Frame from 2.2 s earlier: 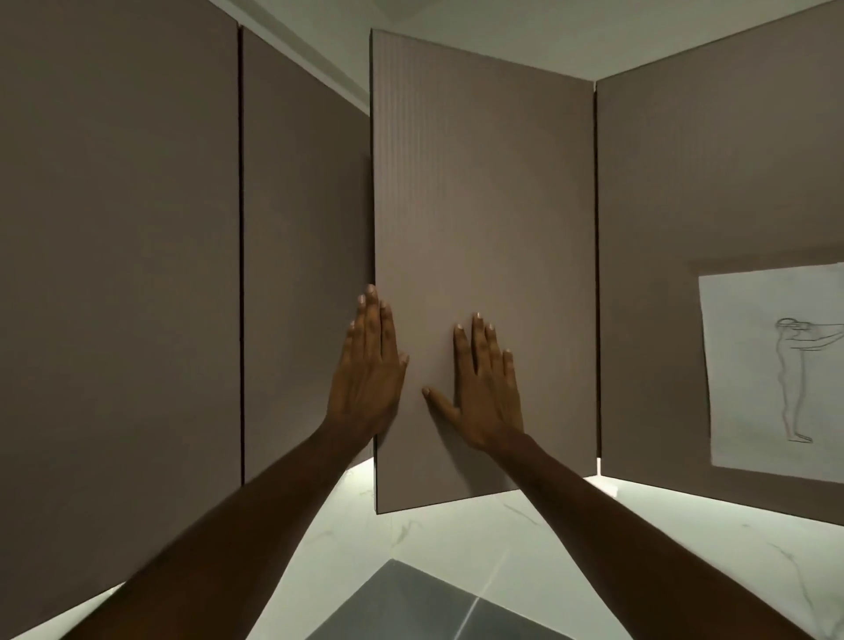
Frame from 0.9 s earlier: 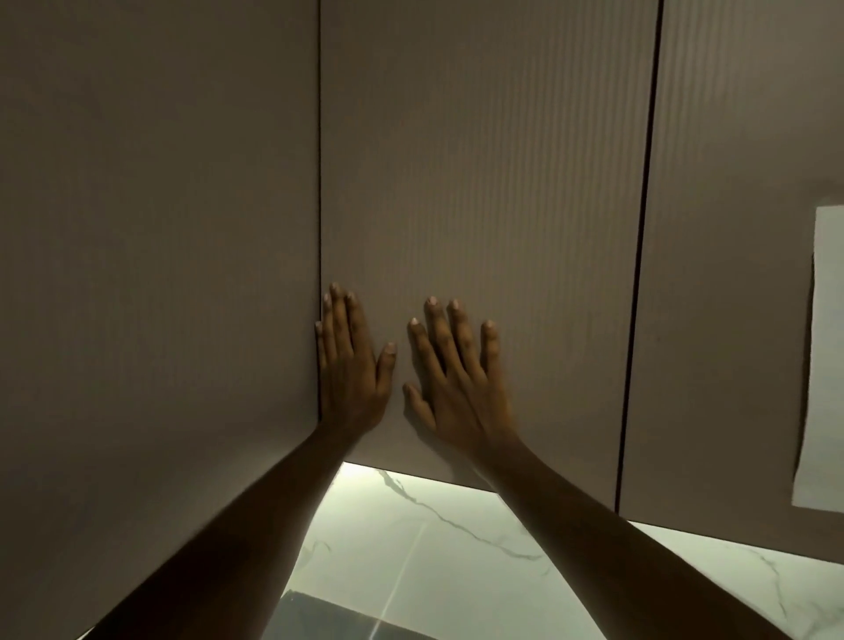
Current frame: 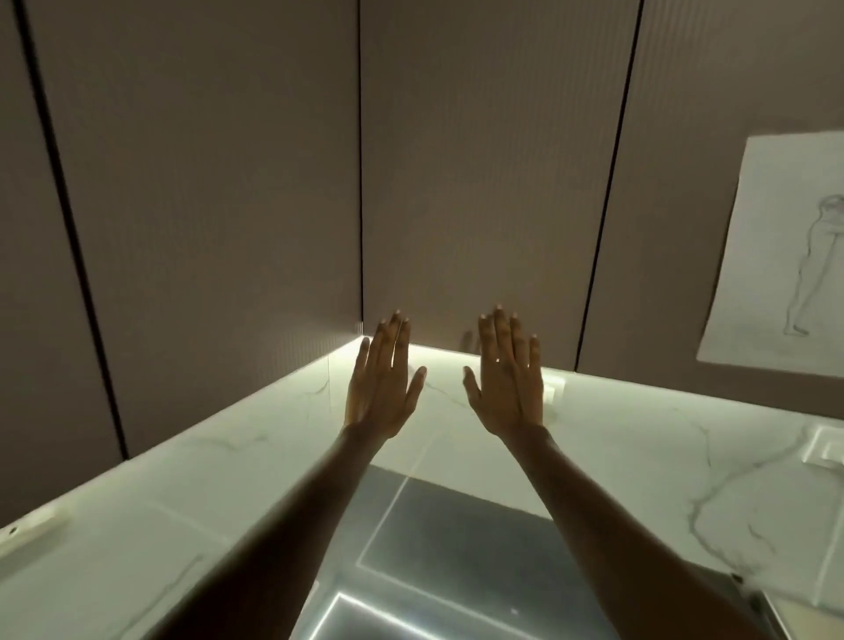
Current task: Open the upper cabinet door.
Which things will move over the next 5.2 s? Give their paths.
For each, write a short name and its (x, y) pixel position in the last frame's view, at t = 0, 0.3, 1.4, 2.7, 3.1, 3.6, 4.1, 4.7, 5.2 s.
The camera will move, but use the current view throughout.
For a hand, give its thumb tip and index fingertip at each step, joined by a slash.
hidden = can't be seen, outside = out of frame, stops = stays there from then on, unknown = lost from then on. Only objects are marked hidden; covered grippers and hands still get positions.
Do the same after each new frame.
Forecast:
left hand: (419, 364)/(400, 322) (460, 505)/(439, 449) outside unknown
right hand: (471, 366)/(492, 320) (541, 514)/(566, 458) outside unknown

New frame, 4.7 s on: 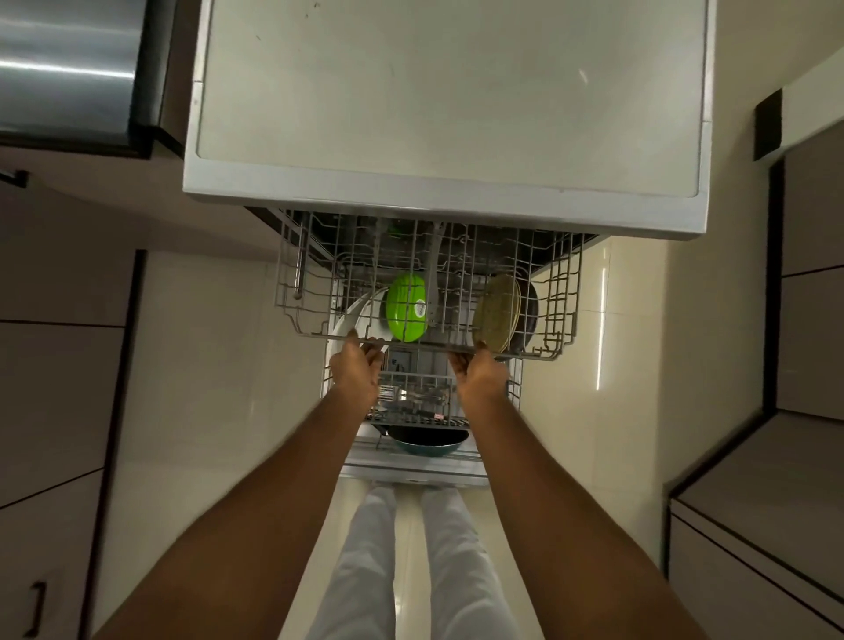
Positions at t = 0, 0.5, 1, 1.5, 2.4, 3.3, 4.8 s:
empty wire dishwasher rack: (430, 274) (434, 268) (437, 241) (432, 240) (402, 249) hidden hidden
left hand: (356, 328)/(372, 339) (381, 316)/(379, 312) (384, 246)/(381, 244) (384, 212)/(381, 205) (330, 325)/(273, 262) unknown
right hand: (472, 347)/(466, 350) (485, 323)/(485, 320) (491, 261)/(493, 263) (498, 222)/(503, 221) (385, 319)/(425, 251) unknown

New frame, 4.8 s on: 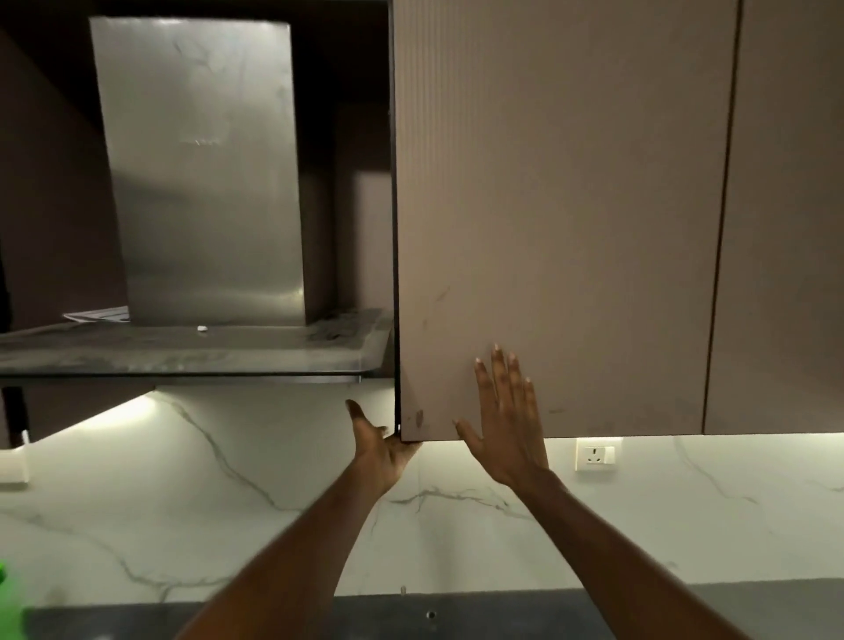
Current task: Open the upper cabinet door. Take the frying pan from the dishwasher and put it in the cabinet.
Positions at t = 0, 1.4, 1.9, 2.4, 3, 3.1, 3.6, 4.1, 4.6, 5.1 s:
wide brown cabinet door with white inside: (561, 218) (825, 115) outside outside outside outside outside stops
left hand: (357, 396)/(388, 427) (795, 300)/(729, 210) outside outside outside outside outside (768, 533)/(727, 434) outside unknown
right hand: (457, 418)/(486, 360) (617, 560)/(734, 414) outside outside outside outside outside outside outside unknown

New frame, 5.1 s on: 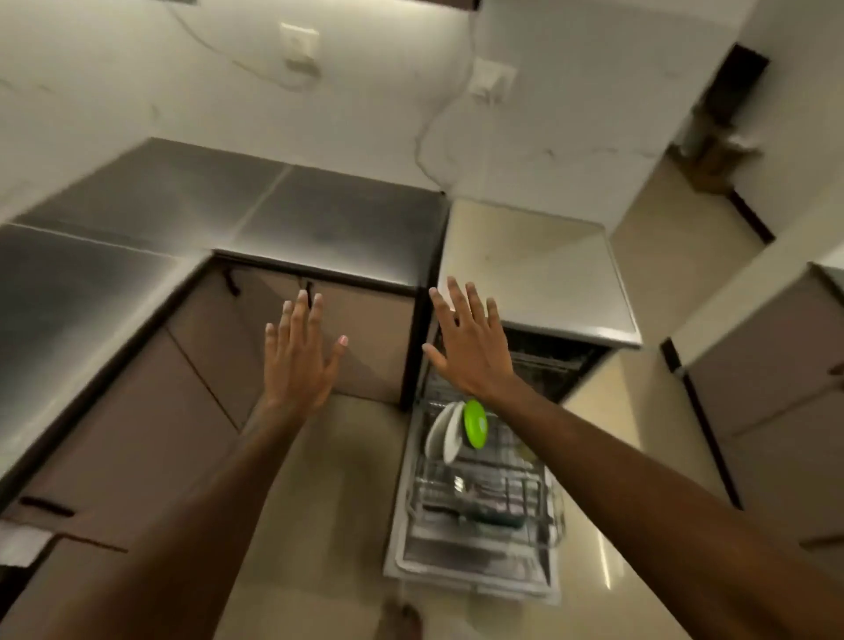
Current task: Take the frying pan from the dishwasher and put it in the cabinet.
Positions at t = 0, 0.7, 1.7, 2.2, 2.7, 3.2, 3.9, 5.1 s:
teal frying pan: (491, 519) (491, 519) (491, 519) (499, 520) (520, 483) (518, 420) (457, 332) outside
left hand: (343, 338)/(316, 299) (502, 489)/(496, 448) (484, 518)/(480, 492) (476, 525)/(475, 507) (495, 506)/(491, 497) (517, 456)/(517, 442) (431, 382)/(440, 387) outside
right hand: (426, 348)/(439, 292) (556, 486)/(568, 458) (514, 517)/(516, 509) (511, 516)/(518, 522) (531, 456)/(534, 460) (519, 442)/(525, 441) (474, 382)/(472, 385) outside

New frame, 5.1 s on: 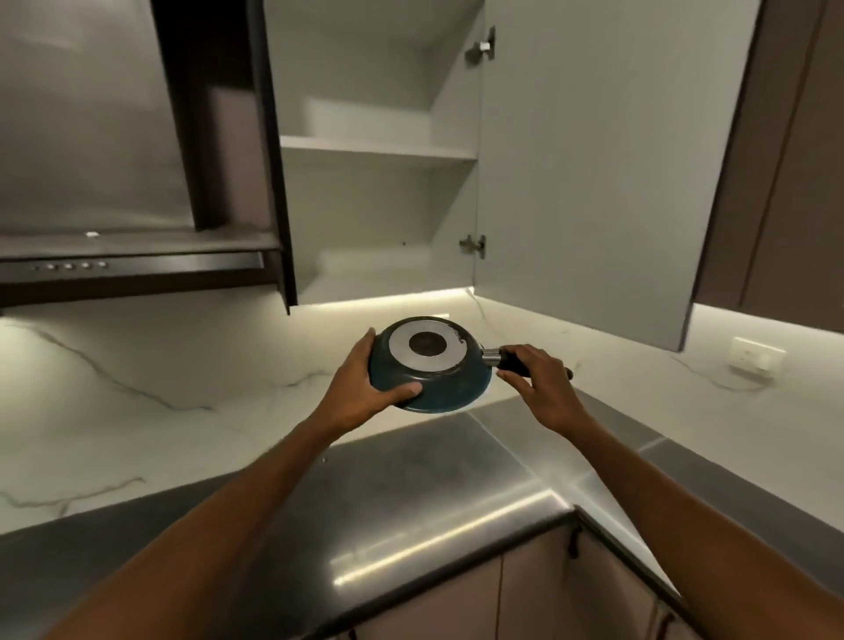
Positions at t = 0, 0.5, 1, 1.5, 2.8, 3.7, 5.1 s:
teal frying pan: (430, 364) (401, 196) (377, 118) (368, 105) (368, 140) stops
left hand: (425, 386)/(397, 329) (402, 228)/(380, 166) (379, 135)/(356, 102) (366, 108)/(336, 94) (361, 121)/(325, 115) (342, 122)/(314, 115) (363, 156)/(345, 127)
right hand: (500, 373)/(502, 356) (453, 211)/(453, 191) (425, 132)/(424, 114) (412, 115)/(410, 119) (396, 141)/(404, 124) (397, 135)/(407, 121) (401, 154)/(412, 126)

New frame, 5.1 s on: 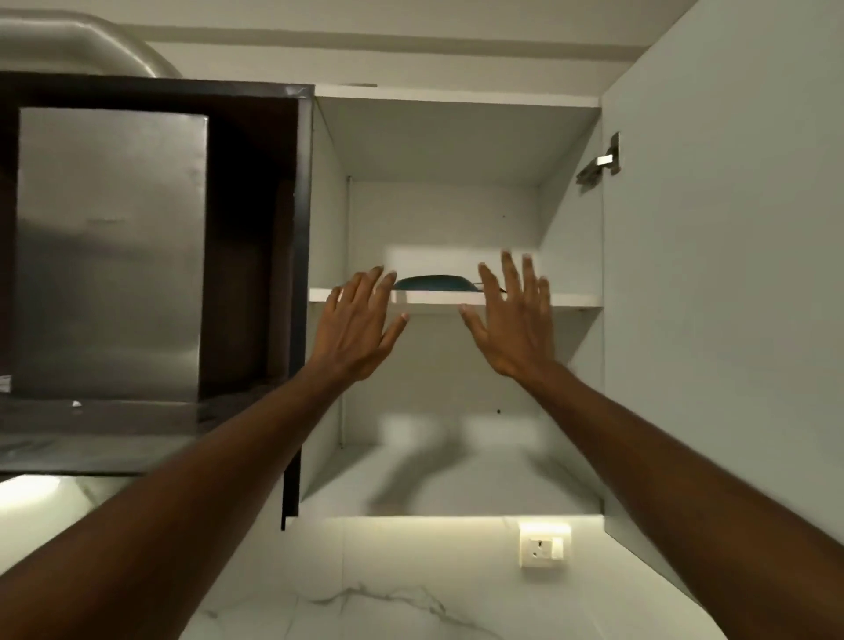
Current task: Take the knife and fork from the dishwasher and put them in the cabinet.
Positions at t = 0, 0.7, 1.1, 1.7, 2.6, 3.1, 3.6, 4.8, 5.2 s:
left hand: (404, 310)/(388, 273) (445, 572)/(438, 481) outside unknown
right hand: (464, 305)/(486, 267) (524, 591)/(567, 514) outside unknown

